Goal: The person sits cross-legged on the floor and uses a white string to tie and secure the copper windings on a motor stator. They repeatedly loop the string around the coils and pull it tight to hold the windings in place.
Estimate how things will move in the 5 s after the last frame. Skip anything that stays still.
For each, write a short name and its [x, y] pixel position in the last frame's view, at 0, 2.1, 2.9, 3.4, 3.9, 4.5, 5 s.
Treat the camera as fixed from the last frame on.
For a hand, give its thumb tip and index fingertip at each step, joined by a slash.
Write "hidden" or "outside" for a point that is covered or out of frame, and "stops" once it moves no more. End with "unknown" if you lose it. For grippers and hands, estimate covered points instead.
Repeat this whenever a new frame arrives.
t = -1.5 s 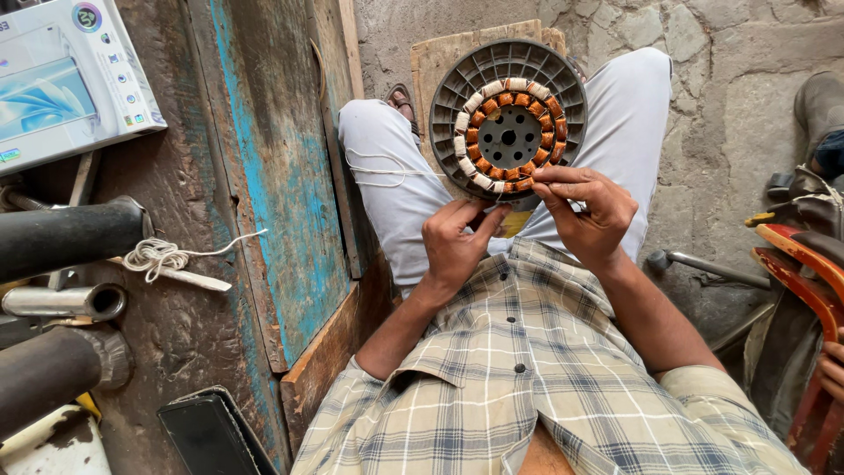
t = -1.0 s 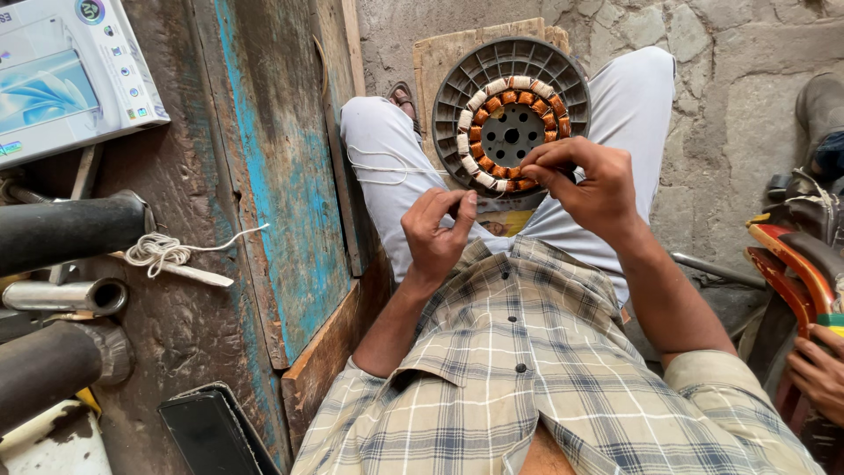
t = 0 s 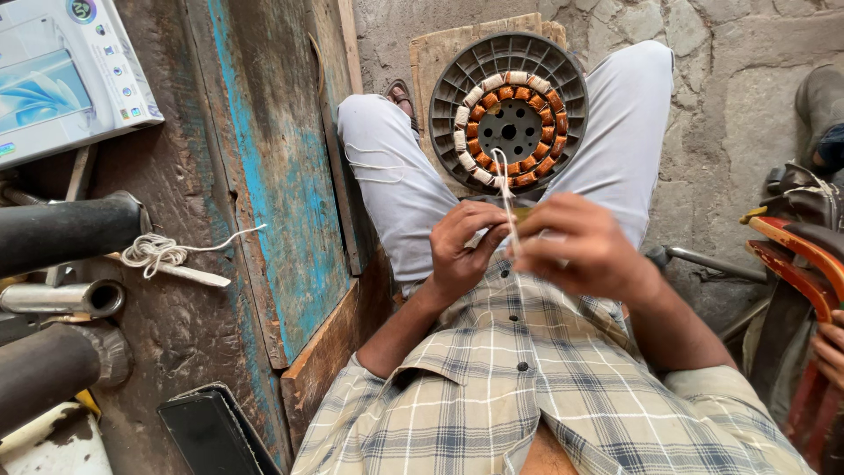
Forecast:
white tying string: [506, 205] [580, 169] [485, 179] [517, 151] [514, 168] [514, 161] [517, 156]
left hand: [515, 228]/[511, 217] [511, 264]/[523, 252] [473, 190]/[497, 189] [503, 198]/[503, 172] [506, 198]/[510, 180] [503, 197]/[505, 179] [504, 202]/[501, 188]
right hand: [513, 273]/[517, 253] [764, 105]/[797, 79] [505, 199]/[497, 188] [521, 208]/[529, 204] [515, 216]/[523, 214] [512, 191]/[526, 193] [513, 204]/[529, 206]

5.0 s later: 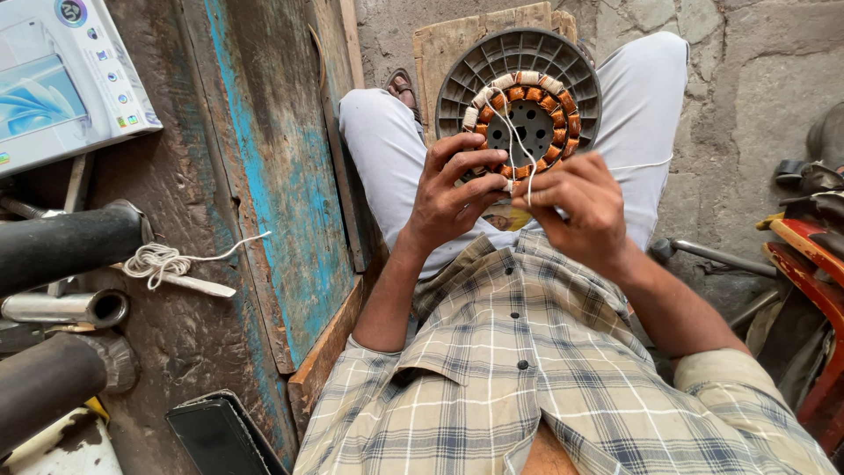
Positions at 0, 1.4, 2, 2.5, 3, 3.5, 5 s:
white tying string: [520, 150] [529, 128] [535, 131] [656, 164] [530, 223] [579, 212] [593, 208]
left hand: [506, 197]/[503, 183] [506, 187]/[517, 180] [510, 189]/[512, 178] [512, 186]/[514, 178] [505, 189]/[501, 175] [505, 194]/[497, 183] [533, 263]/[535, 222]
right hand: [515, 200]/[531, 202] [514, 154]/[529, 150] [571, 153]/[602, 113] unknown

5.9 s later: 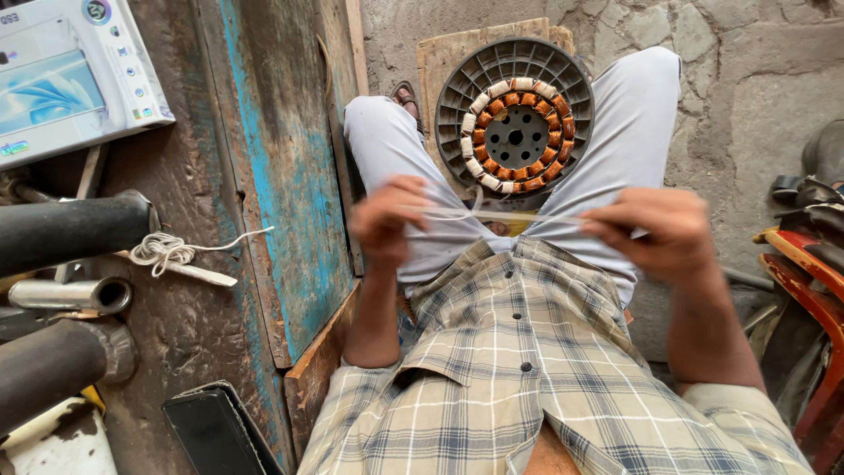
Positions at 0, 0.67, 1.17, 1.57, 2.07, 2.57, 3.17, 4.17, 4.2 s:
white tying string: [494, 215] [491, 216] [422, 176] [474, 194] [499, 246] [407, 184] stops
thin copper wire needle: hidden hidden hidden [636, 183] [704, 147] [540, 230] [530, 213] [530, 195] [530, 195]
left hand: [410, 210]/[421, 209] [419, 207]/[430, 209] [539, 266]/[541, 230] [314, 212]/[338, 202] [361, 289]/[380, 295] [509, 234]/[509, 201] [520, 223]/[516, 217] [500, 201]/[495, 194] [501, 201]/[495, 195]
right hand: [584, 227]/[591, 217] [592, 213]/[593, 200] [539, 257]/[539, 236] [644, 183]/[649, 173] [701, 154]/[710, 139] [581, 231]/[566, 227] [548, 221]/[547, 206] [555, 194]/[569, 197] [554, 194]/[569, 197]

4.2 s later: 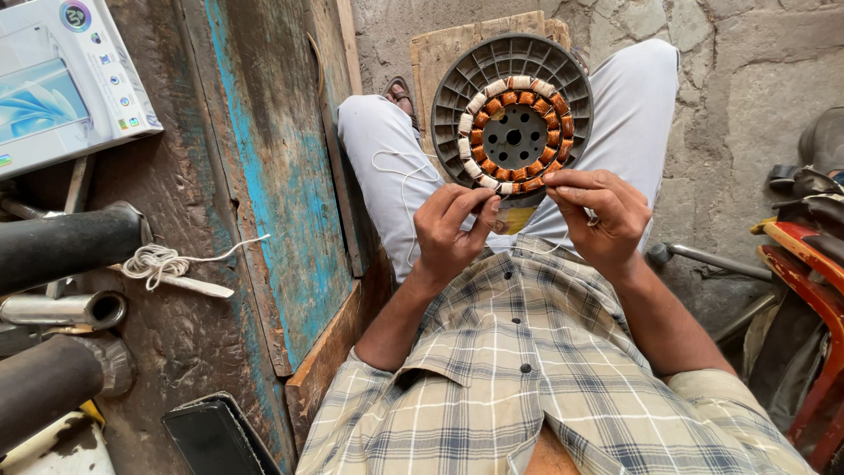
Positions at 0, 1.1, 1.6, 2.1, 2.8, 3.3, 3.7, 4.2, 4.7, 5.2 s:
white tying string: [406, 185] [518, 225] [493, 236] [589, 185] [544, 233] [611, 157] [491, 194] [482, 189] [531, 159] [545, 168]
left hand: [496, 198]/[490, 192] [526, 252]/[521, 237] [538, 271]/[543, 261] [487, 215]/[506, 211] [496, 225]/[507, 221] [482, 221]/[504, 216] [467, 216]/[491, 209] [469, 211]/[493, 203] [485, 169]/[482, 142] [498, 198]/[494, 185]
right hand: [549, 190]/[564, 193] [538, 289]/[528, 271] [555, 292]/[532, 238] [753, 119]/[785, 88] [630, 154]/[657, 117] [774, 107]/[794, 98] [505, 194]/[506, 178] [505, 203]/[500, 192] [512, 209]/[518, 204] [515, 209]/[524, 208]

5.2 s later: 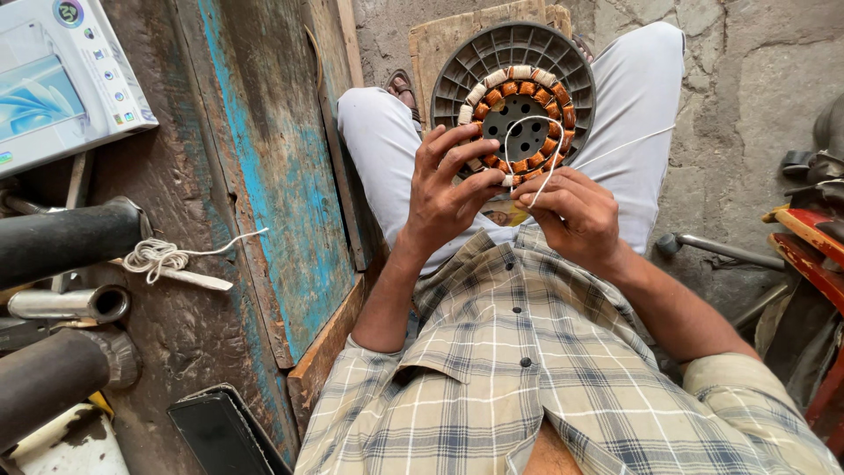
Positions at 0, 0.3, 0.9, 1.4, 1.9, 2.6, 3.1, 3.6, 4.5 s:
white tying string: [551, 158] [540, 136] [535, 121] [532, 149] [621, 131] [589, 186] [587, 175] stops
left hand: [503, 190]/[499, 176] [509, 191]/[502, 175] [515, 196]/[513, 180] [520, 201]/[512, 176] [515, 194]/[508, 174] [513, 186]/[506, 178] [506, 182]/[518, 179] [508, 185]/[505, 182] [507, 181]/[507, 171]
right hand: [521, 201]/[529, 200] [523, 155]/[529, 158] [517, 150]/[528, 148] [569, 247]/[561, 237] [614, 149]/[676, 72] [562, 215]/[545, 242] [550, 219]/[533, 246] [535, 232]/[524, 253] [527, 232]/[518, 249]

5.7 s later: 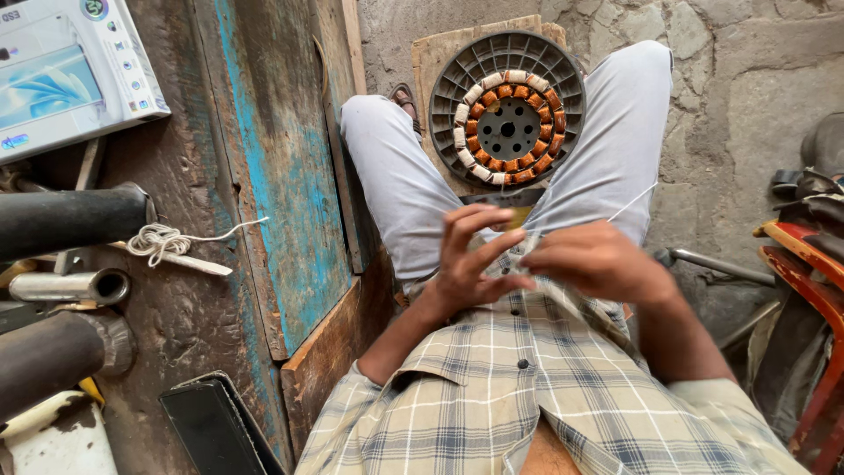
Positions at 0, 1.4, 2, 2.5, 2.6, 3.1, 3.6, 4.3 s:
white tying string: [580, 240] [506, 191] [490, 176] [489, 227] [489, 247] [493, 248] [403, 184] [406, 188]
thin copper wire needle: hidden [527, 224] [693, 138] [728, 123] [701, 138] [531, 232] [519, 207] [523, 203]
left hand: [534, 282]/[517, 230] [522, 238]/[519, 224] [285, 215]/[315, 203] [326, 268]/[348, 276] [377, 276]/[396, 267] [522, 240]/[528, 224] [519, 215]/[514, 204] [497, 209]/[495, 206]
right hand: [540, 275]/[531, 264] [536, 229]/[540, 212] [704, 139]/[716, 135] [766, 143]/[779, 130] [760, 144]/[775, 132] [537, 244]/[536, 239] [527, 217]/[526, 199] [543, 214]/[554, 202]

